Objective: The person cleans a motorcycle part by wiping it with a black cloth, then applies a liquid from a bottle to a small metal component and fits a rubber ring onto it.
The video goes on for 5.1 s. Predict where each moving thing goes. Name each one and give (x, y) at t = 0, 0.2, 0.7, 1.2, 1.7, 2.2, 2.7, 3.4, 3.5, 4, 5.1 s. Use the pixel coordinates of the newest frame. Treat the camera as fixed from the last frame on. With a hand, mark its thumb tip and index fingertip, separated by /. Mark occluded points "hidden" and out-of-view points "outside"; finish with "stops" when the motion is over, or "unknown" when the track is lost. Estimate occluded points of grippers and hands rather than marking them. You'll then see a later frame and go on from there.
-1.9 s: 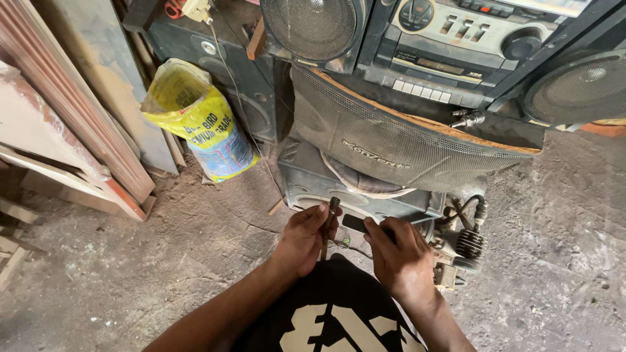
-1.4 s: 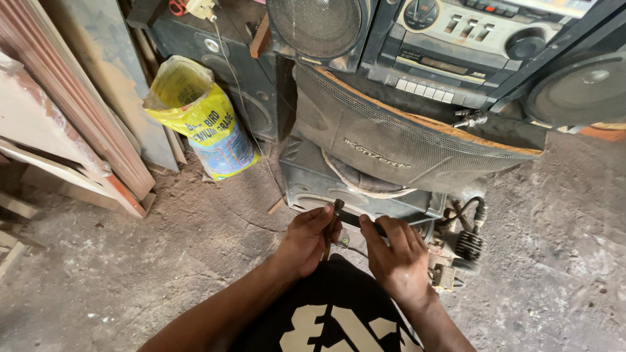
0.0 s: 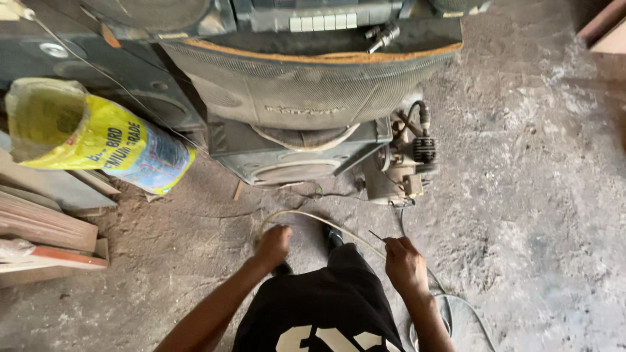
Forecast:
thin beige hose with metal end: (318, 219) (320, 229) (241, 278) (241, 278) (241, 278) (241, 278) (241, 278) hidden hidden hidden hidden
flat dark metal blade: (378, 237) (377, 235) (369, 210) (396, 182) (384, 164) (239, 269) outside outside outside stops
cylindrical metal coupler: (385, 38) (385, 38) (385, 38) (381, 38) (376, 38) outside outside outside outside outside outside
slim metal plug fitting: (373, 32) (373, 32) (373, 32) (316, 118) (249, 218) (169, 339) outside outside outside outside hidden
left hand: (286, 237)/(287, 237) (262, 245)/(263, 244) (322, 187)/(308, 172) (384, 24)/(378, 17) (376, 52)/(372, 39) outside outside outside outside outside outside
right hand: (388, 245)/(385, 239) (389, 244)/(384, 238) (383, 213)/(379, 211) (410, 189)/(406, 187) (392, 172)/(394, 166) (255, 267)/(247, 262) outside outside outside outside unknown

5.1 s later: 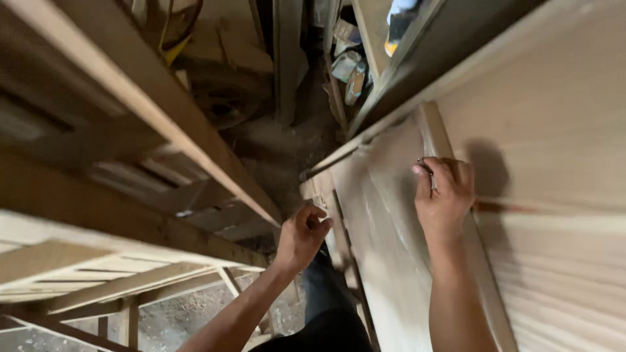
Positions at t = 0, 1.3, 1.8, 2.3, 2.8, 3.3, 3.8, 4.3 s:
slim metal plug fitting: (424, 165) hidden hidden hidden (355, 152) (392, 195) (436, 244) (266, 268)
stained plastic oil bottle: hidden (304, 112) (322, 90) (315, 80) (317, 133) (354, 211) (227, 289) (112, 307)
pale blue bottle cap: hidden (308, 112) (314, 90) (321, 69) (326, 120) (372, 200) (244, 273) (134, 293)
left hand: (325, 221)/(322, 219) (307, 113)/(295, 108) (321, 100)/(314, 94) (308, 97)/(302, 86) (318, 145)/(309, 135) (345, 230)/(337, 214) (220, 308)/(208, 295) (104, 327)/(99, 325)
right hand: (418, 168)/(425, 164) (373, 118)/(377, 113) unknown

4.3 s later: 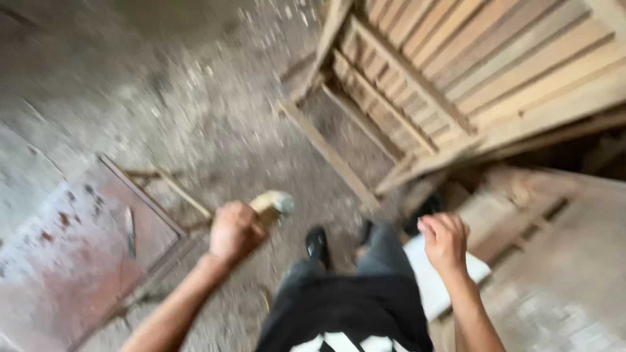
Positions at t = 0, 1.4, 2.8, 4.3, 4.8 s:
slim metal plug fitting: (422, 224) (388, 227) (354, 205) (225, 52) (220, 40)
stained plastic oil bottle: (264, 210) (320, 193) (203, 113) (276, 40) (276, 40)
pale blue bottle cap: (284, 203) (342, 191) (229, 121) (282, 64) (282, 64)
left hand: (257, 226)/(252, 223) (305, 211)/(300, 195) (189, 130)/(184, 109) (269, 89)/(282, 93) (221, 38)/(233, 45)
right hand: (423, 233)/(426, 230) (390, 228)/(383, 223) (360, 201)/(362, 201) (224, 54)/(225, 58) (228, 55)/(230, 60)

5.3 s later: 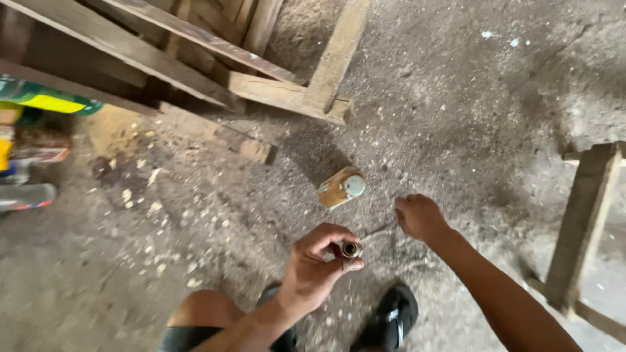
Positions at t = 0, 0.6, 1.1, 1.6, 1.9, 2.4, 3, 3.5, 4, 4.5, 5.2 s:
cylindrical metal coupler: (350, 249) (365, 215) (352, 191) (352, 191) (353, 192) (354, 192) (353, 171) (356, 174) (358, 166) (359, 167) (354, 159)
stained plastic oil bottle: (338, 190) (338, 190) (370, 171) (365, 166) (367, 164) (368, 167) (365, 176) (372, 179) stops
pale blue bottle cap: (354, 185) (354, 185) (386, 173) (381, 167) (380, 165) (381, 167) (381, 177) (387, 182) (388, 182) (390, 178) (421, 183)
left hand: (361, 262)/(355, 244) (364, 216)/(363, 206) (350, 193)/(353, 184) (362, 196)/(352, 177) (361, 193)/(357, 177) (358, 192)/(355, 169) (343, 179)/(353, 164) (353, 179)/(357, 164) (357, 172)/(360, 160) (355, 173)/(360, 160) (353, 166)/(349, 157)
right hand: (402, 216)/(405, 213) (405, 201)/(416, 190) (379, 193)/(390, 176) (376, 185)/(389, 168) (379, 185)/(382, 166) (380, 190)/(384, 165) (376, 199)/(382, 169) (396, 193)/(373, 182) (400, 193)/(382, 180) (386, 197)/(397, 178) (416, 188)/(419, 171)

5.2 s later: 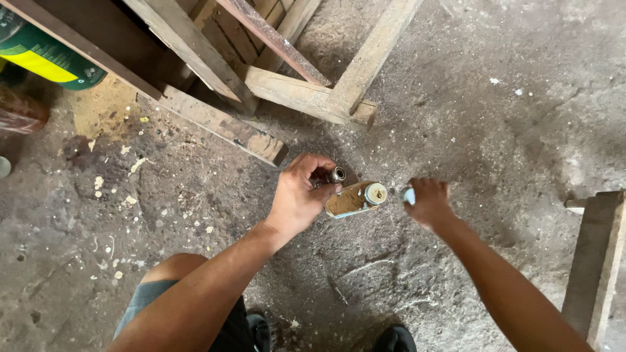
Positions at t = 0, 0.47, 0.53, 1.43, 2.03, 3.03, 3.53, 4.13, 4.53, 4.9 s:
cylindrical metal coupler: (335, 175) (333, 199) (334, 201) (296, 185) (272, 199) (260, 256) (272, 248) (279, 254) (269, 259) (273, 257)
stained plastic oil bottle: (352, 199) (358, 194) (358, 192) (354, 198) (356, 208) (217, 335) outside outside outside outside
left hand: (334, 183)/(331, 173) (336, 211)/(336, 195) (341, 214)/(341, 199) (302, 197)/(297, 185) (282, 205)/(284, 194) (264, 269)/(273, 252) (279, 257)/(273, 235) (291, 269)/(279, 248) (281, 271)/(268, 249) (283, 266)/(271, 251)
right hand: (403, 203)/(407, 185) (372, 224)/(376, 207) (371, 223)/(376, 201) (343, 213)/(372, 195) (367, 211)/(383, 195) (396, 250)/(377, 214) (385, 256)/(354, 221) (387, 245)/(359, 219) (394, 242)/(371, 216) (381, 256)/(373, 222)

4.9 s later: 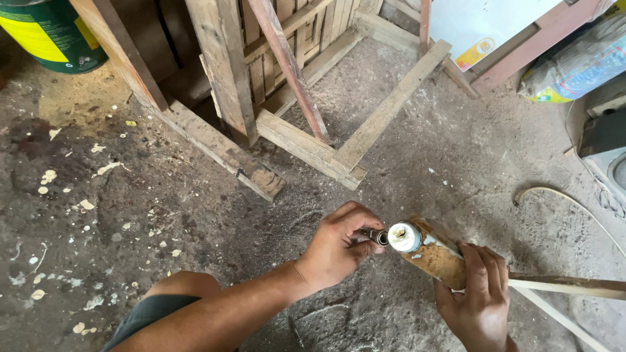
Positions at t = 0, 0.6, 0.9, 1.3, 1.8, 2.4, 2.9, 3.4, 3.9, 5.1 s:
cylindrical metal coupler: (379, 237) (355, 219) (341, 212) (342, 210) (363, 219) (376, 226) (376, 233) (376, 237) (382, 240) (378, 233)
slim metal plug fitting: hidden hidden hidden hidden hidden (409, 229) (402, 239) (392, 239) hidden (398, 237)
stained plastic oil bottle: (435, 254) (384, 211) (368, 203) (339, 214) (339, 214) (339, 214) (339, 214) (339, 214) (339, 214) hidden
left hand: (381, 247)/(384, 232) (354, 227)/(356, 209) (343, 223)/(344, 207) (342, 220)/(344, 204) (358, 233)/(369, 215) (380, 236)/(385, 225) (381, 245)/(385, 234) (378, 246)/(383, 233) (374, 241)/(385, 232) (383, 244)/(390, 227)
right hand: (441, 271)/(467, 246) (365, 226)/(386, 210) (349, 229)/(371, 213) (314, 319)/(324, 311) (418, 264)/(422, 259) (414, 239)/(418, 228) (396, 241)/(397, 236) (392, 240)/(393, 238) (390, 234)/(394, 243) (395, 240)/(400, 238)

